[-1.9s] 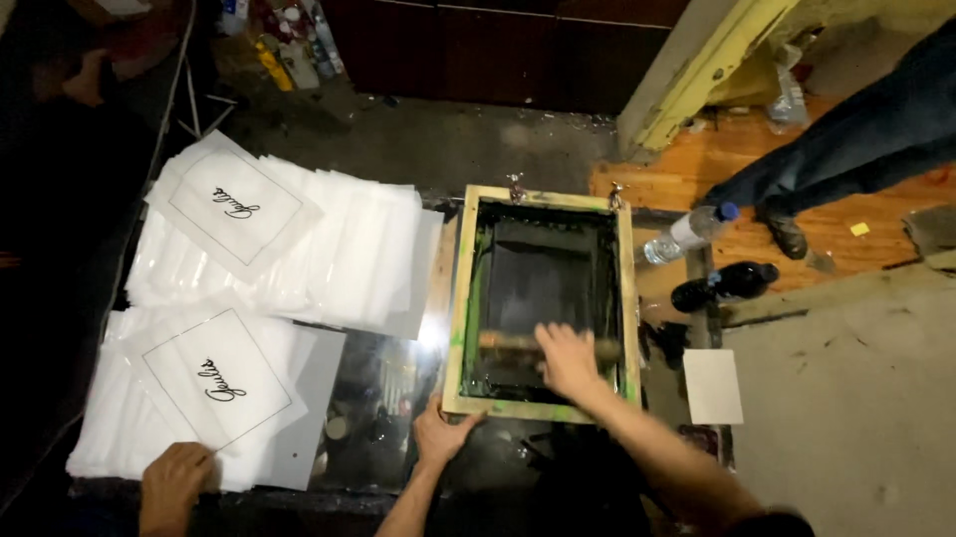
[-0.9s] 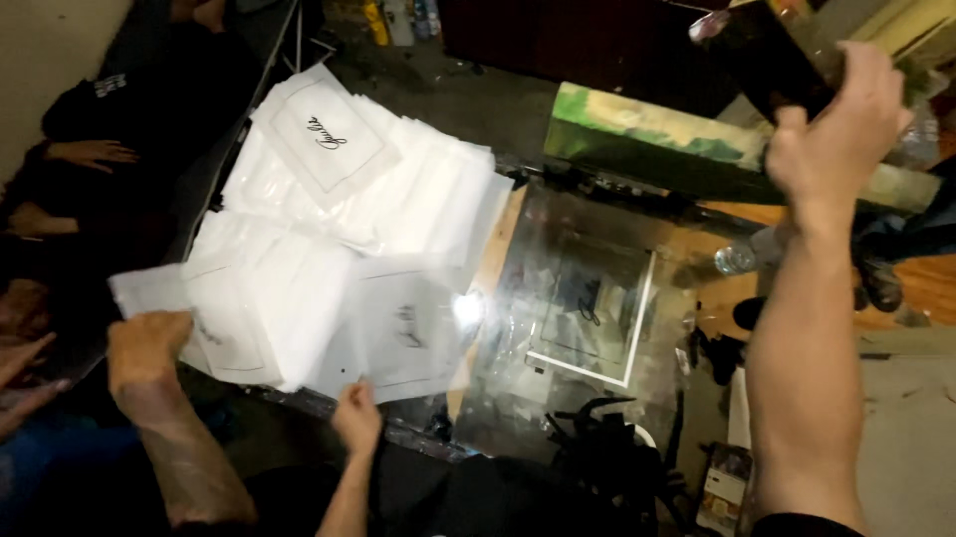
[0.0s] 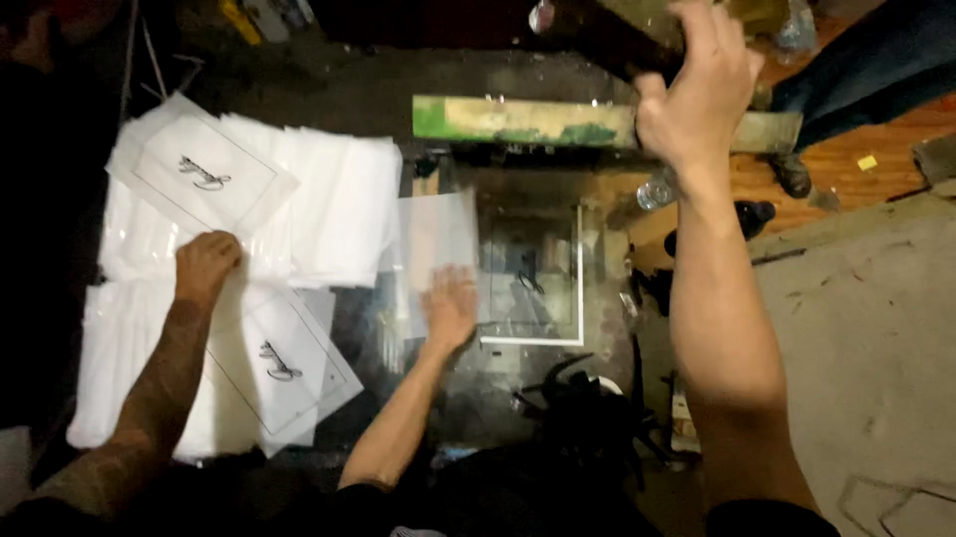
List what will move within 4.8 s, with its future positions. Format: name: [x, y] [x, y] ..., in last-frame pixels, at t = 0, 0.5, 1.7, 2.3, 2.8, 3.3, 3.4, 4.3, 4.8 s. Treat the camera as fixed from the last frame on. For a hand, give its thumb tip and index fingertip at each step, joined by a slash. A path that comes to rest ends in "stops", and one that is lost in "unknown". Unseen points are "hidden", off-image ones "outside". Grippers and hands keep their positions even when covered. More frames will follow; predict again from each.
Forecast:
wooden squeegee: [627, 45] [612, 58] [547, 189] [549, 337] [532, 185] [593, 229] [603, 197] [601, 105] [601, 49]
wooden screen printing frame: [590, 131] [576, 142] [532, 270] [531, 258] [530, 261] [537, 208] [546, 198] [553, 158] [558, 133]
translucent plastic bag: [438, 264] [524, 262] hidden hidden hidden [499, 300] [499, 300] [323, 224] [145, 198]
left hand: [471, 292]/[465, 269] [539, 305]/[543, 272] [476, 379]/[450, 369] [472, 375]/[442, 380] [471, 373]/[441, 379] [443, 291]/[452, 283] [446, 280]/[451, 273] [298, 274]/[301, 280] [153, 254]/[142, 271]
right hand: [644, 78]/[664, 19] [634, 97]/[650, 42] [537, 210]/[539, 173] [542, 362]/[538, 328] [528, 206]/[527, 172] [623, 253]/[619, 222] [622, 215]/[631, 189] unknown

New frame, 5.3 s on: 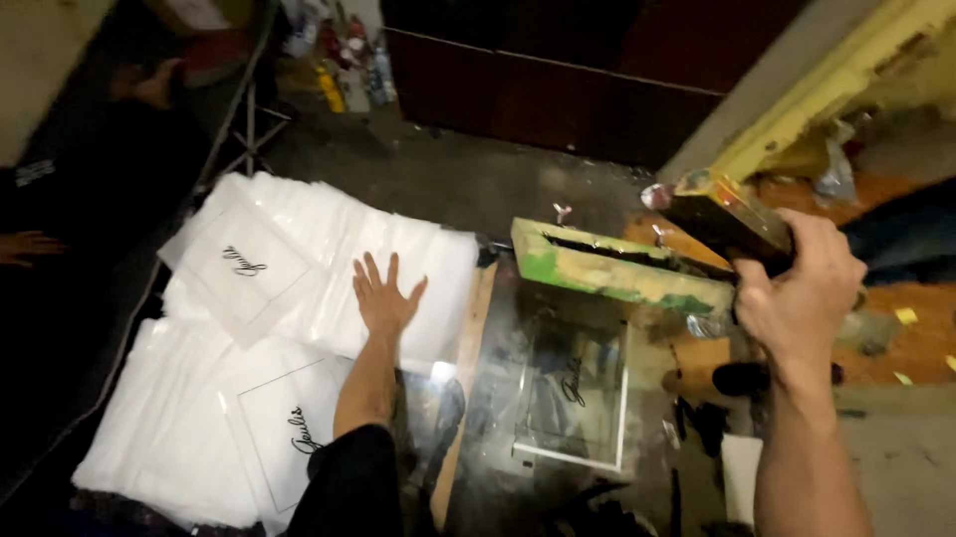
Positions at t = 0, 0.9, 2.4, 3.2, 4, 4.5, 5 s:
wooden squeegee: [732, 228] [738, 212] [721, 222] [722, 220] [609, 273] [593, 414] [592, 426]
wooden screen printing frame: [657, 279] [693, 285] [685, 283] [682, 276] [582, 367] [585, 351] [588, 356]
translucent plastic bag: [418, 291] [511, 361] [566, 374] [588, 375] hidden hidden hidden
left hand: [427, 279]/[394, 252] [519, 393]/[523, 367] [572, 441]/[578, 374] [593, 434]/[594, 372] [516, 477]/[486, 464] [516, 462]/[486, 452] [514, 467]/[479, 463]
right hand: [747, 253]/[773, 216] [738, 244]/[776, 206] [726, 233]/[777, 196] [723, 231]/[772, 203] [605, 291]/[601, 270] [591, 443]/[583, 397] [587, 436]/[585, 408]

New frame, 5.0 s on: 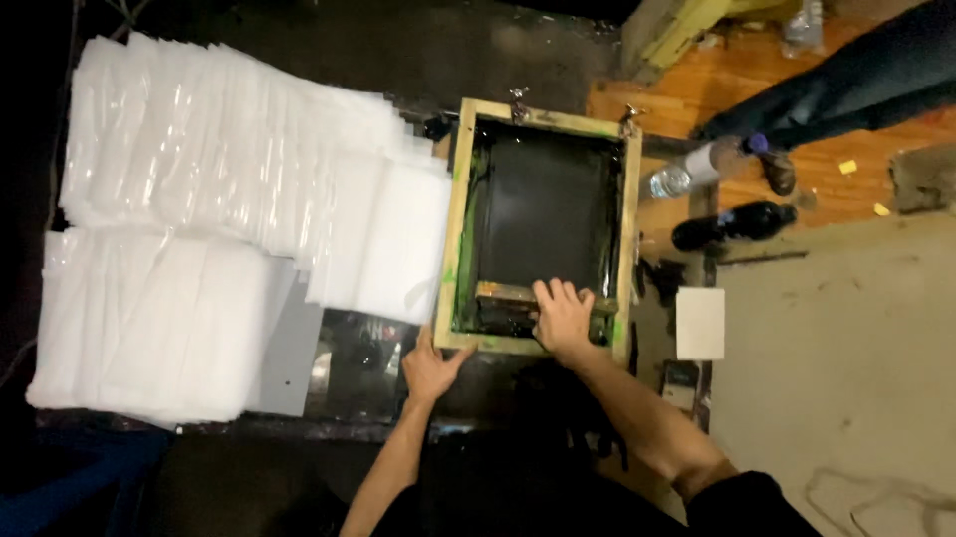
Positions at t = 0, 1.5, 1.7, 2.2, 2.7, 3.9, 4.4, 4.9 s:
wooden squeegee: [547, 298] outside outside outside outside outside outside [675, 2]
wooden screen printing frame: [541, 231] [636, 81] [635, 76] [637, 89] [648, 98] [624, 96] [610, 93] [611, 104]
translucent plastic bag: hidden [412, 231] [256, 225] [183, 223] stops
translucent plastic bag: hidden hidden hidden [403, 228] [342, 326] [509, 234] [516, 235] [521, 239]
left hand: [473, 344]/[439, 344] [337, 290]/[340, 282] [196, 301]/[197, 310] [388, 289]/[389, 286] [380, 248]/[363, 244] [568, 239]/[558, 192] [574, 240]/[564, 193] [576, 230]/[564, 184]
right hand: [542, 308]/[540, 283] [723, 30]/outside [714, 6]/outside [715, 19]/outside [716, 18]/outside [702, 43]/outside [693, 41]/outside [689, 53]/[729, 0]

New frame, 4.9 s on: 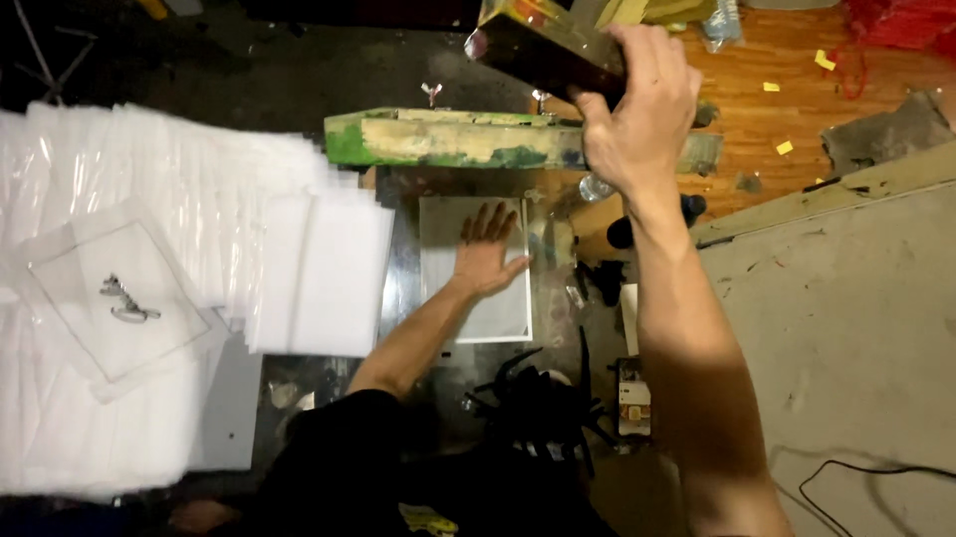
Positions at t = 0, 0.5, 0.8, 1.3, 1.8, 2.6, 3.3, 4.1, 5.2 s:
wooden squeegee: [556, 48] [501, 252] [489, 176] [498, 318] [487, 181] [552, 68] [547, 29] [547, 42] [536, 59]
wooden screen printing frame: [517, 143] [477, 255] [482, 260] [474, 247] [483, 255] [497, 144] [504, 130] [513, 132] [508, 148]
translucent plastic bag: [475, 268] hidden hidden hidden hidden [467, 254] [200, 197] [149, 161] [149, 161]
translucent plastic bag: hidden hidden hidden hidden hidden hidden hidden [373, 285] [472, 262]
left hand: [526, 254]/[510, 210] [426, 381]/[401, 358] [427, 376]/[400, 378] [420, 373]/[389, 379] [426, 369]/[390, 354] [422, 285]/[421, 294] [217, 238]/[227, 246] [377, 303]/[383, 282] [500, 294]/[477, 256]
right hand: [579, 91]/[602, 42] [500, 261]/[495, 237] [485, 208]/[481, 173] [493, 343]/[489, 306] [495, 200]/[483, 175] [577, 105]/[584, 68] [572, 78]/[586, 29] [568, 79]/[581, 26] [570, 111]/[573, 53]

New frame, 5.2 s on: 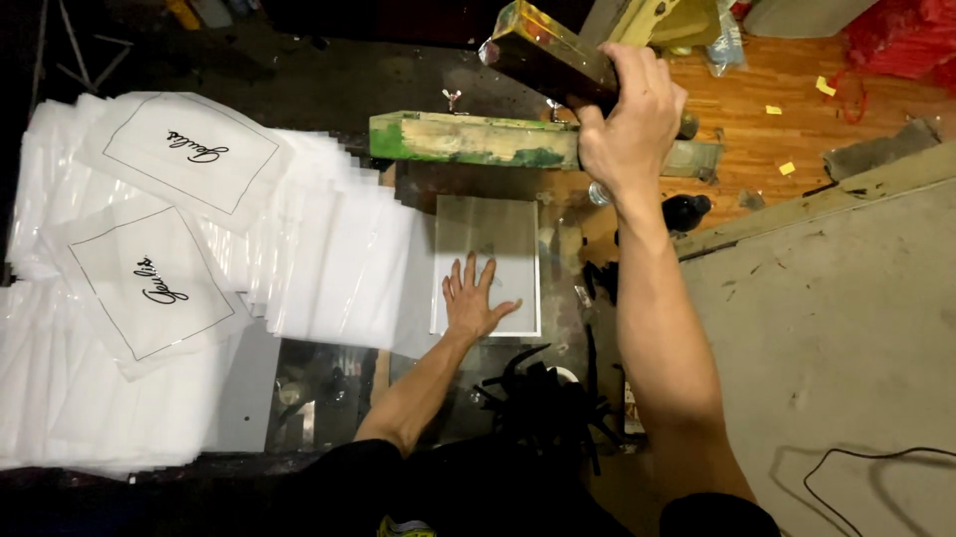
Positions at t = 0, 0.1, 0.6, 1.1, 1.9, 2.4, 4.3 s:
wooden squeegee: [565, 63] [565, 63] [560, 53] [551, 56] [509, 190] [506, 302] outside
wooden screen printing frame: [535, 146] [539, 144] [537, 137] [531, 138] [492, 263] [488, 244] [535, 77]
translucent plastic bag: [487, 265] [488, 266] [484, 265] [484, 265] hidden hidden [362, 339]
left hand: [514, 297]/[491, 260] [477, 285]/[457, 259] [456, 293]/[441, 263] [472, 301]/[456, 268] [438, 373]/[411, 374] [431, 365]/[404, 367] [328, 394]/[328, 404]
right hand: [595, 112]/[600, 57] [594, 105]/[598, 57] [586, 95]/[600, 44] [579, 100]/[593, 46] [501, 213]/[502, 185] [503, 335]/[499, 298] [620, 47]/[606, 12]

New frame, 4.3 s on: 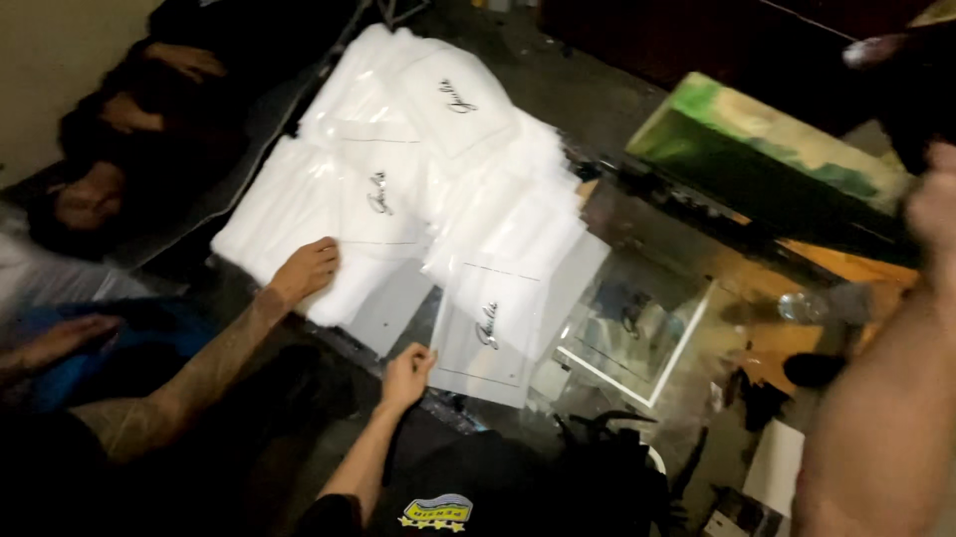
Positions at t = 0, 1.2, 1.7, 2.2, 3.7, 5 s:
wooden squeegee: [914, 90] [932, 154] hidden hidden [648, 342] [811, 237]
wooden screen printing frame: [792, 172] [837, 196] hidden hidden [655, 289] [753, 225]
translucent plastic bag: [487, 325] [346, 250] [346, 250] [346, 250] hidden hidden
translucent plastic bag: hidden [543, 277] [639, 310] [643, 310] hidden [658, 295]
left hand: [434, 353]/[428, 361] [533, 315]/[536, 283] [629, 363]/[634, 322] [646, 364]/[646, 322] [550, 355]/[525, 340] [600, 265]/[593, 259]
right hand: [922, 182]/[928, 139] [911, 139]/outside unknown

